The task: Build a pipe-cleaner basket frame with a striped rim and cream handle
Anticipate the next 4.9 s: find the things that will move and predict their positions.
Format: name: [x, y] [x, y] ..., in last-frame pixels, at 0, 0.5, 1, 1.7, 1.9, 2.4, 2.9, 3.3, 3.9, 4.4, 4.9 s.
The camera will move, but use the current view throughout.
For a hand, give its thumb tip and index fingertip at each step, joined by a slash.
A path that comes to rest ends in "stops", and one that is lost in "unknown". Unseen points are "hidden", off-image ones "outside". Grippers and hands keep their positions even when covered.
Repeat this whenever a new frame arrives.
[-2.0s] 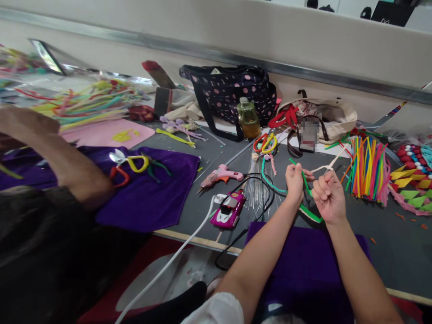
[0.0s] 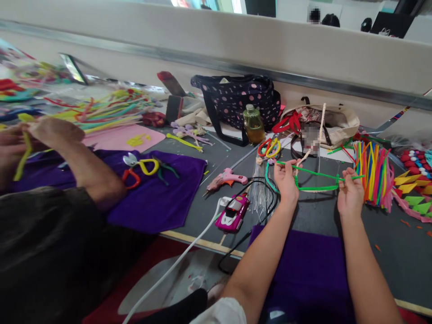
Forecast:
green and cream pipe-cleaner basket frame: [317, 166] [328, 162] [326, 164] [323, 164] [329, 162] [336, 159] [334, 152] [321, 151] [324, 154] [317, 153] [329, 155]
green pipe cleaner: [320, 175] [326, 165] [323, 170] [320, 182] [325, 180] [333, 176] [335, 178] [328, 175] [329, 178] [328, 176] [334, 180]
left hand: [290, 161]/[288, 164] [300, 163]/[313, 159] [306, 171]/[319, 169] [300, 168]/[310, 177] [309, 167]/[315, 175] [326, 178]/[326, 176] [327, 178]/[324, 178] [322, 173]/[318, 176] [324, 175]/[321, 177] [321, 174]/[318, 176] [329, 178]/[326, 180]
right hand: [347, 175]/[350, 172] [346, 174]/[344, 173] [341, 177]/[339, 176] [335, 179]/[332, 180] [342, 178]/[340, 179] [351, 177]/[359, 171] [348, 178]/[352, 175] [342, 177]/[340, 181] [345, 177]/[345, 181] [344, 177]/[344, 181] [333, 178]/[332, 179]

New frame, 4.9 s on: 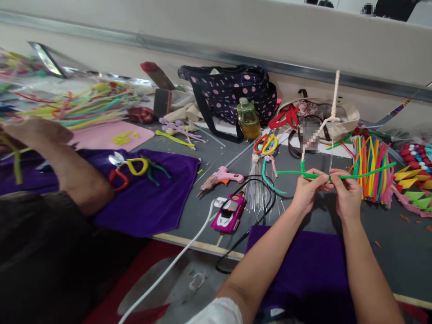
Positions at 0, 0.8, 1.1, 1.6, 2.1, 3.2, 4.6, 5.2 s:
green and cream pipe-cleaner basket frame: [329, 151] [331, 152] [331, 153] [322, 153] [322, 151] [319, 153] [329, 152] [329, 153]
green pipe cleaner: [334, 177] [335, 177] [335, 176] [324, 175] [321, 174] [318, 173] [327, 173] [328, 173]
left hand: [330, 176]/[326, 178] [329, 177]/[325, 178] [330, 178]/[327, 176] [323, 175]/[321, 174] [321, 175]/[319, 173] [318, 174]/[316, 173] [306, 168]/[306, 171] [306, 167]/[305, 171]
right hand: [334, 176]/[332, 177] [333, 177]/[338, 173] [334, 177]/[338, 172] [341, 173]/[342, 171] [343, 173]/[337, 173] [338, 174]/[340, 181] [348, 174]/[350, 177] [349, 174]/[350, 176]

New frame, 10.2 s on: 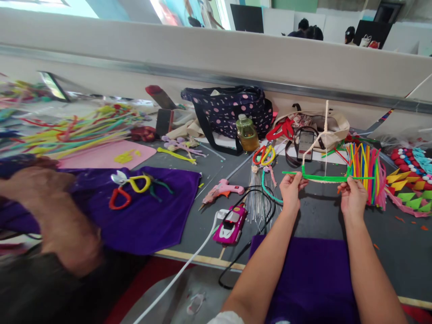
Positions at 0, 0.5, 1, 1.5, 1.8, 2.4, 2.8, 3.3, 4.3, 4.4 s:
right hand: [349, 178]/[349, 181] [347, 178]/[347, 180] [344, 179]/[346, 178] [342, 178]/[345, 181] [341, 178]/[344, 181] [341, 178]/[343, 180] stops

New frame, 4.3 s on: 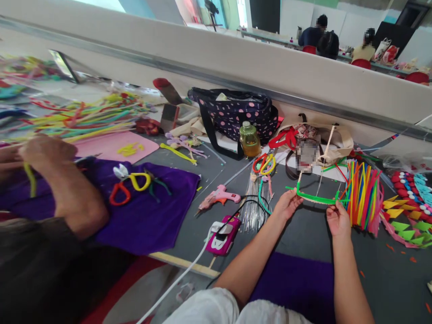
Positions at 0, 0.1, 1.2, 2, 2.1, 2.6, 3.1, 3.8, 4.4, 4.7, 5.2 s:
green pipe cleaner: [318, 199] [318, 199] [322, 199] [323, 198] [324, 199] [325, 198] stops
left hand: [297, 190]/[297, 191] [297, 191]/[297, 192] [298, 189]/[296, 190] [298, 186]/[298, 189] [298, 185]/[298, 189] [303, 188]/[301, 188] [305, 189]/[303, 189] [305, 191]/[303, 191] [306, 193]/[305, 194] [306, 195]/[304, 191] [307, 193]/[304, 182]
right hand: [335, 202]/[337, 202] [336, 201]/[337, 202] [338, 202]/[339, 203] [339, 202]/[340, 203] [339, 202]/[340, 202] [342, 202]/[342, 204] stops

